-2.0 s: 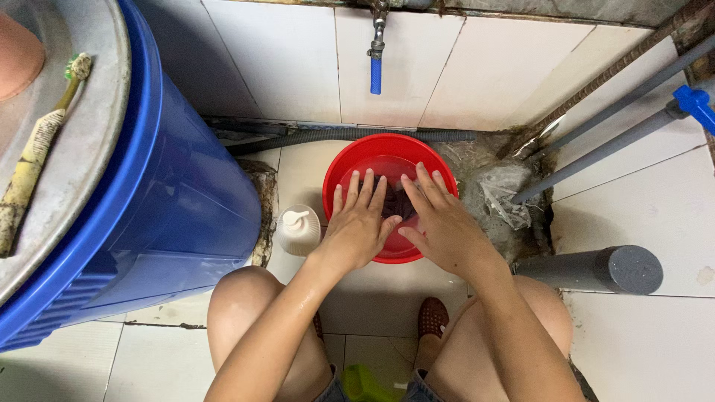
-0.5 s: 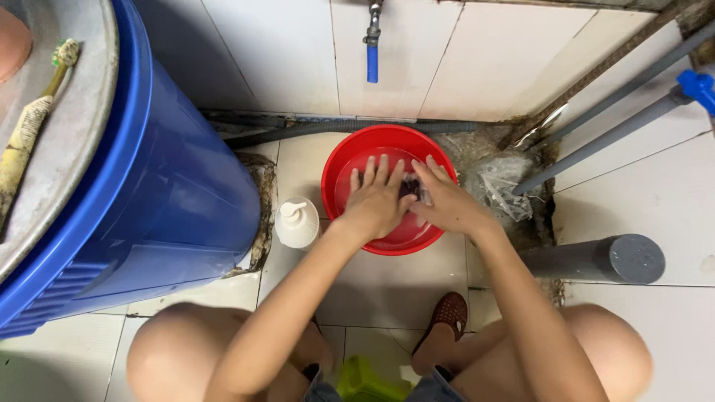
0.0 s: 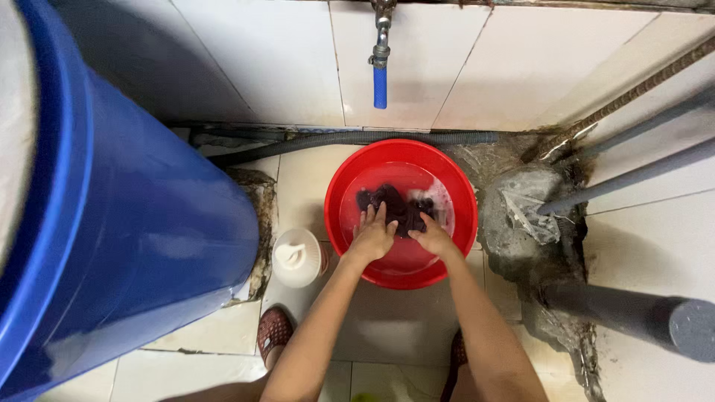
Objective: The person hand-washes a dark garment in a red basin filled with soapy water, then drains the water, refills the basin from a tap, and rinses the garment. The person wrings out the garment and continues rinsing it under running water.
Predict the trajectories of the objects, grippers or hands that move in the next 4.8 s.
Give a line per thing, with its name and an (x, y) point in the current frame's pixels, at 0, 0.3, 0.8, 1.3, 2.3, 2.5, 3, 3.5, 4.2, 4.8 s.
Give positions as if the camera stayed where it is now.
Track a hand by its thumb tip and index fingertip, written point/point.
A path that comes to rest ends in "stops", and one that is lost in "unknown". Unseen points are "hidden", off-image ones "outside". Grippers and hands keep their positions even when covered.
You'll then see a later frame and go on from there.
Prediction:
dark purple garment: (395, 209) (389, 201) (374, 200) (382, 204) (409, 183) (393, 186) (387, 181) (387, 194) (389, 205) (390, 198)
whitish cloth: (436, 201) (436, 201) (436, 201) (436, 201) (436, 201) (436, 201) (436, 201) (436, 201) (425, 205) (399, 213)
left hand: (392, 224)/(379, 207) (386, 227)/(374, 221) (379, 200)/(387, 211) (376, 200)/(374, 202) (394, 213)/(398, 191) (389, 207)/(389, 208) (380, 202)/(393, 210) (375, 198)/(386, 210) (372, 206)/(373, 218) (378, 204)/(394, 213)
right hand: (409, 233)/(420, 214) (395, 249)/(395, 227) (352, 254)/(358, 244) (376, 240)/(382, 228) (417, 190)/(408, 190) (400, 198)/(399, 200) (379, 215)/(379, 220) (368, 229)/(370, 235) (406, 205)/(415, 200) (370, 236)/(373, 235)

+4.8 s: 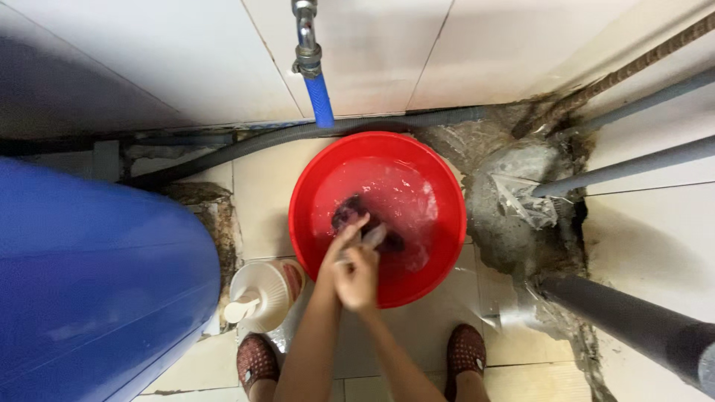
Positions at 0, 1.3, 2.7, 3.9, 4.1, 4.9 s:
dark purple garment: (360, 221) (366, 226) (369, 237) (366, 233) (361, 232) (374, 240)
whitish cloth: (373, 238) (401, 230) stops
left hand: (352, 212)/(371, 217) (356, 213)/(372, 212) (369, 218)/(367, 212) (352, 222)/(359, 221) (353, 219)/(364, 225) (349, 238)/(349, 228)
right hand: (345, 256)/(348, 254) (386, 220)/(381, 215) (390, 212)/(378, 212) (372, 206)/(372, 211) (350, 239)/(354, 245) (234, 304)/(241, 290)

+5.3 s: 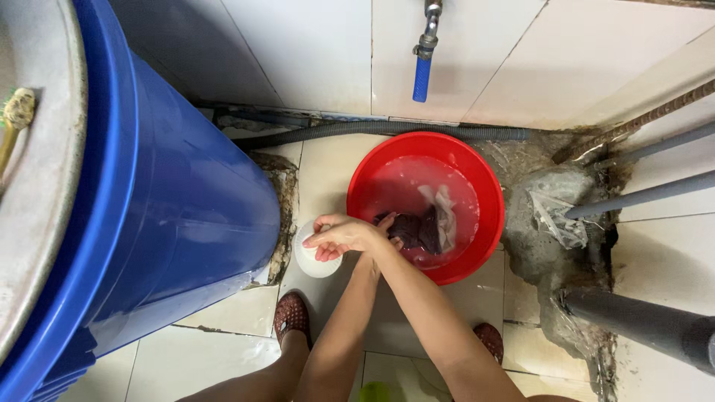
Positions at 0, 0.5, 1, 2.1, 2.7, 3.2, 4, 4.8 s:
dark purple garment: (411, 231) (410, 233) (409, 237) (413, 204) (412, 208) (408, 201) (400, 203) (400, 205)
left hand: (392, 223)/(393, 214) (398, 223)/(397, 218) (402, 222)/(400, 210) (393, 196)/(415, 190) (410, 211)/(421, 209) (398, 204)/(418, 211) (406, 215)/(418, 215) (399, 223)/(409, 220)
right hand: (306, 243)/(315, 238) (308, 238)/(317, 243) (378, 195)/(388, 221) (457, 209)/(431, 203) (428, 201)/(435, 193) (400, 215)/(407, 213) (417, 203)/(418, 206) (426, 199)/(424, 202)

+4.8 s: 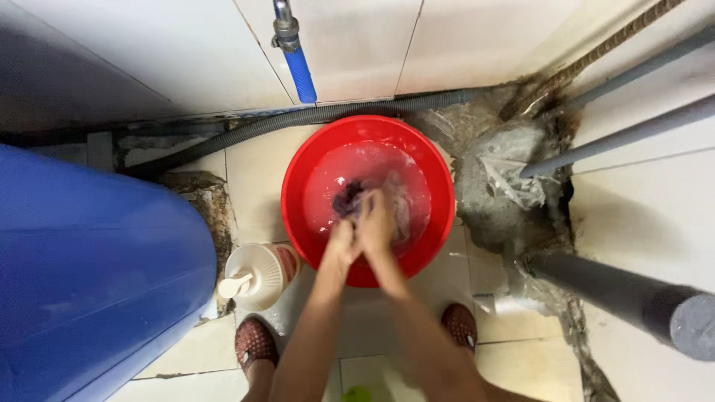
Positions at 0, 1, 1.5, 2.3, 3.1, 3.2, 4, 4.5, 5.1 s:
dark purple garment: (350, 201) (372, 226) (351, 220) (353, 203) (347, 206) (350, 210) (372, 205) (367, 205) (346, 212)
left hand: (356, 217)/(366, 212) (370, 187)/(380, 200) (349, 211)/(368, 204) (354, 203)/(365, 209) (367, 208)/(374, 205) (365, 207)/(372, 203) (368, 214)/(370, 214) (362, 207)/(371, 200) (345, 206)/(345, 206)
right hand: (371, 193)/(371, 196) (394, 202)/(374, 200) (336, 229)/(338, 229) (362, 211)/(369, 198) (366, 195)/(374, 197) (350, 209)/(362, 200) (384, 189)/(387, 182) (373, 183)/(379, 186) (374, 211)/(381, 209)

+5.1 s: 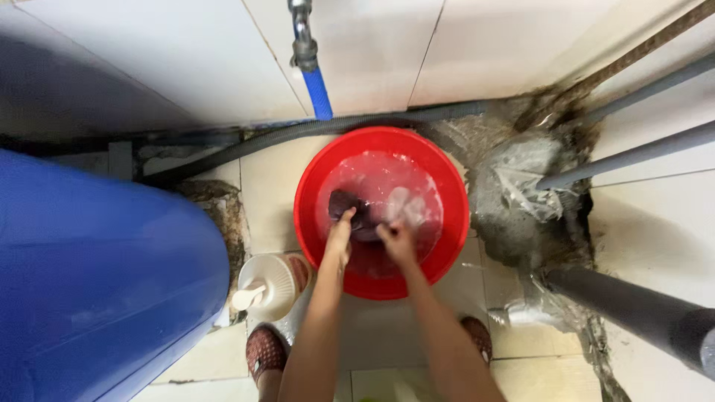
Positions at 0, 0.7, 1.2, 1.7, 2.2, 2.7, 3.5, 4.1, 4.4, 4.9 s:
dark purple garment: (352, 216) (347, 210) (350, 205) (358, 200) (363, 202) (354, 198) (354, 202) (382, 201) (358, 215) (356, 203)
left hand: (351, 210)/(351, 210) (352, 208)/(364, 206) (344, 211)/(354, 211) (403, 253)/(407, 241) (374, 223)/(369, 221) (360, 200)/(373, 197) (358, 196)/(370, 205) (380, 208)/(369, 196) (352, 196)/(364, 198) (353, 204)/(363, 203)
right hand: (380, 215)/(387, 214) (339, 249)/(344, 242) (359, 201)/(361, 210) (386, 210)/(394, 197) (395, 212)/(406, 202) (358, 207)/(357, 209) (343, 237)/(350, 244) (402, 190)/(388, 189) (345, 241)/(351, 233) (346, 232)/(354, 239)

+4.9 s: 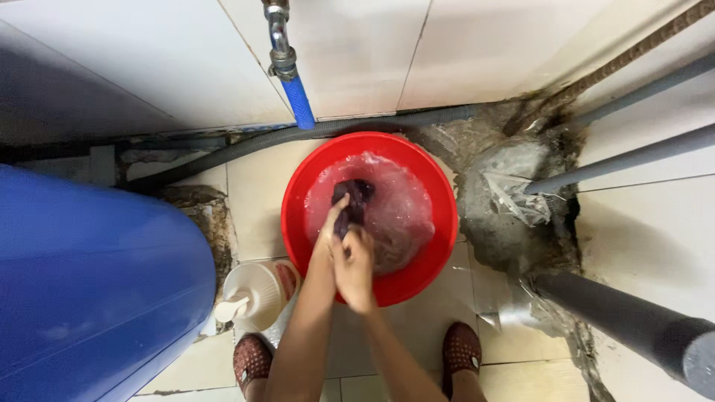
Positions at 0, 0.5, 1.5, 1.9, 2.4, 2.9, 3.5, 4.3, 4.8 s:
dark purple garment: (352, 205) (351, 204) (348, 193) (354, 198) (354, 197) (351, 197) (344, 200) (389, 210) (362, 212)
left hand: (350, 205)/(360, 205) (353, 188)/(358, 197) (347, 210)/(348, 191) (352, 200)/(352, 186) (391, 246)/(382, 232) (358, 200)/(374, 208) (360, 204)/(366, 196) (386, 227)/(368, 202) (350, 207)/(363, 206)
right hand: (341, 236)/(350, 243) (328, 242)/(336, 251) (373, 210)/(374, 192) (379, 203)/(375, 191) (387, 214)/(387, 201) (376, 206)/(376, 198) (369, 207)/(372, 200) (415, 190)/(392, 194) (342, 236)/(343, 243)

